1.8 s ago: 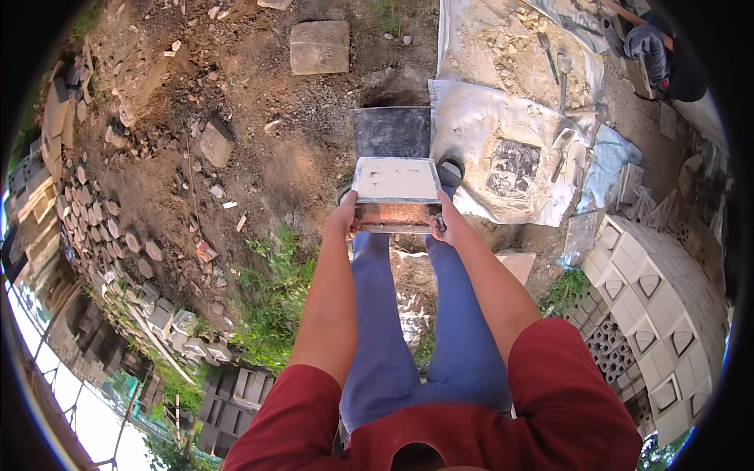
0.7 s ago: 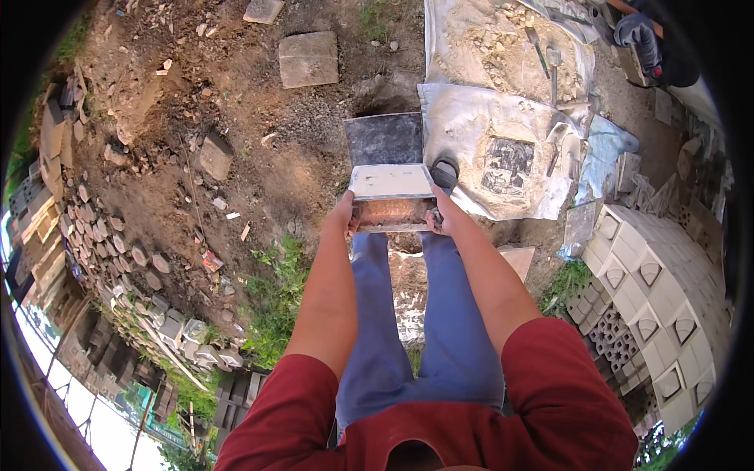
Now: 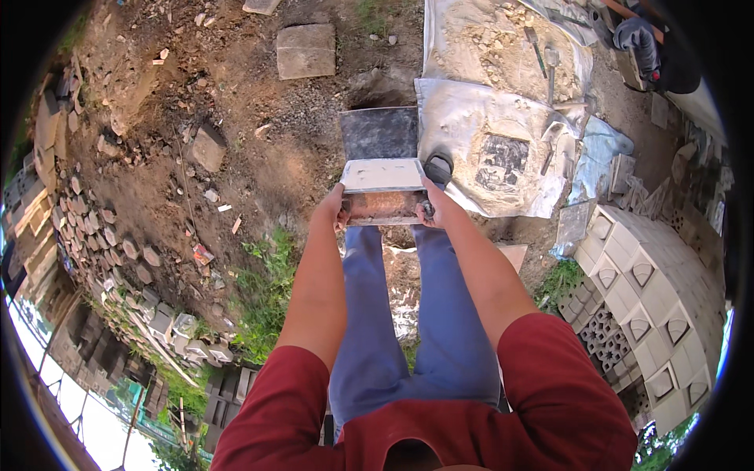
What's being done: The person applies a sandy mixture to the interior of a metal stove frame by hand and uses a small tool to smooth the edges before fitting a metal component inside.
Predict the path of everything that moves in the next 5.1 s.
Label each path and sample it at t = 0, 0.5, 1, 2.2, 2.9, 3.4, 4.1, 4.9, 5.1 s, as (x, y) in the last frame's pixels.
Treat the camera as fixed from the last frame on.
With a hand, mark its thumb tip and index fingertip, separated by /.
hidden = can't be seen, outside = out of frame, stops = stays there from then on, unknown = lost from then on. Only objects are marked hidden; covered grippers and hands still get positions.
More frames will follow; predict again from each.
left hand: (343, 183)/(340, 206) (341, 190)/(340, 212) (342, 197)/(343, 220) (342, 192)/(347, 214) (339, 207)/(341, 191) (334, 203)/(341, 184) (334, 225)/(331, 209) (324, 240)/(341, 225) (326, 245)/(342, 228)
right hand: (422, 175)/(418, 197) (421, 183)/(416, 204) (423, 188)/(419, 210) (421, 183)/(418, 204) (428, 188)/(425, 204) (413, 220)/(429, 209) (421, 214)/(430, 205) (426, 213)/(426, 228) (429, 210)/(427, 226)

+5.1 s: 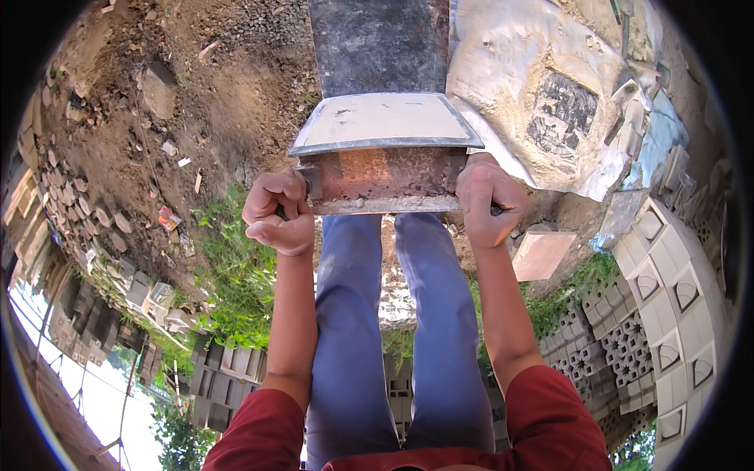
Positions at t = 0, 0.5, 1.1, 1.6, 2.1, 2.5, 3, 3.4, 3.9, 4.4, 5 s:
square metal mold frame: (384, 155) (384, 154) (382, 104) (380, 70) (383, 77) (375, 82) (382, 65) (385, 59) (380, 48) (385, 44) (386, 47)
left hand: (241, 240)/(292, 194) (235, 235)/(292, 186) (233, 88)/(299, 100) outside/(299, 2) outside outside/(298, 5) (309, 79)/(304, 72) (356, 139)/(315, 93) (359, 107)/(342, 80) (288, 84)/(314, 55) (284, 89)/(320, 60)
right hand: (478, 167)/(470, 200) (484, 156)/(477, 194) (479, 75)/(473, 119) outside/(455, 10) outside (453, 69)/(463, 63) (433, 102)/(457, 88) (446, 128)/(452, 93) (460, 124)/(452, 79) (482, 111)/(460, 71) (483, 112)/(454, 76)

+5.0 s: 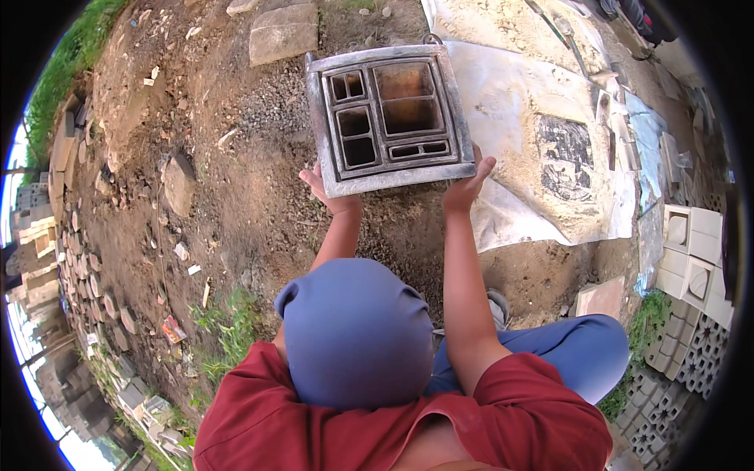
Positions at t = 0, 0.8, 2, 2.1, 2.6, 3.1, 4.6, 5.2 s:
left hand: (296, 174)/(331, 146) (295, 173)/(326, 149) (295, 169)/(321, 144) (302, 161)/(327, 134) (294, 169)/(326, 130) (306, 157)/(328, 142) (347, 91)/(316, 71) (393, 54)/(371, 37)
right hand: (496, 158)/(459, 137) (496, 166)/(454, 138) (501, 157)/(462, 129) (501, 156)/(459, 129) (496, 157)/(463, 129) (477, 138)/(455, 125) (449, 85)/(462, 77) (413, 26)/(409, 37)

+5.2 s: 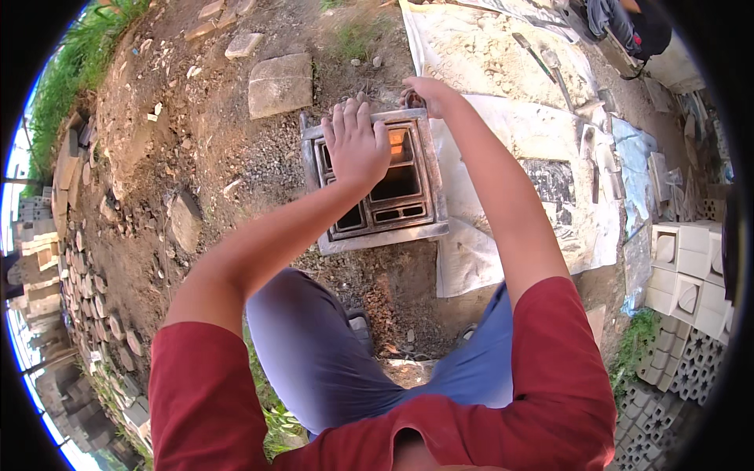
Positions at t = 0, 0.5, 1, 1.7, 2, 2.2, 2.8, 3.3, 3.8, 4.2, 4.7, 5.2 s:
left hand: (382, 121)/(363, 100) (379, 126)/(364, 115) (385, 148)/(362, 134) (388, 144)/(370, 135) (388, 148)/(368, 138) (391, 146)/(370, 134) (388, 145)/(368, 134) (387, 139)/(368, 126) (299, 177)/(297, 187) (302, 182)/(307, 185) (304, 179)/(315, 183) (304, 180)/(321, 182)
right hand: (403, 80)/(399, 92) (391, 104)/(394, 112) (393, 123)/(401, 123) (407, 119)/(431, 129) (404, 120)/(422, 132) (405, 118)/(423, 129) (412, 136)/(425, 144) (409, 115)/(415, 124) (284, 128)/(296, 140) (306, 137)/(311, 145) (304, 119)/(318, 126) (323, 134)/(305, 135)

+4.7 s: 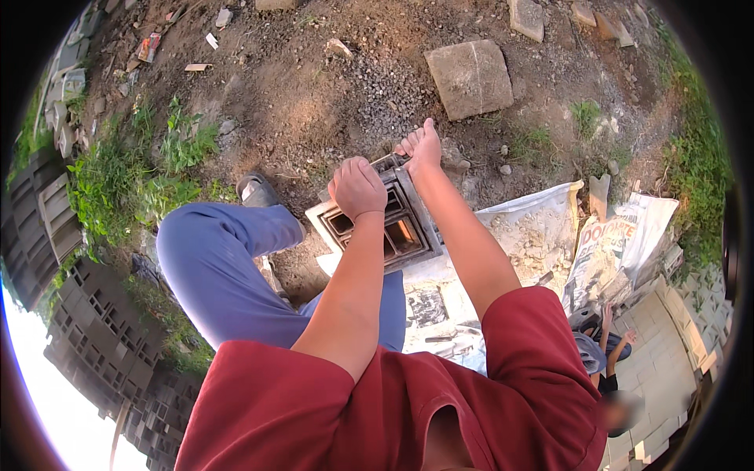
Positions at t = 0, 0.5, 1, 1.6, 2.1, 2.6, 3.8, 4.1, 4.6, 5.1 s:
right hand: (431, 117)/(423, 140) (412, 160)/(408, 143) (413, 166)/(415, 158) (420, 181)/(424, 173) (409, 156)/(407, 153) (411, 167)/(408, 155) (414, 162)/(403, 145) (443, 128)/(449, 118) (421, 127)/(438, 150) (412, 135)/(430, 158)

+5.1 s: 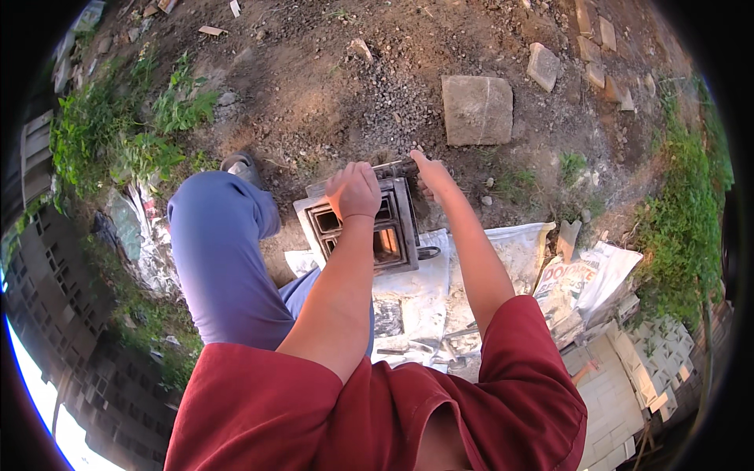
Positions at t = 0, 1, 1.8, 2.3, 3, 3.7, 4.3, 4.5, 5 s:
square metal mold frame: (358, 224) (363, 216) (372, 214) stops
left hand: (367, 165)/(367, 172) (372, 147)/(369, 160) (372, 242)/(393, 218) unknown
right hand: (413, 151)/(424, 176) (451, 192)/(449, 197) (338, 336)/(335, 331) (333, 320)/(330, 316) (336, 319)/(331, 316) (334, 326)/(331, 324) (368, 321)/(370, 317) (381, 306)/(382, 302) (386, 307)/(388, 302)

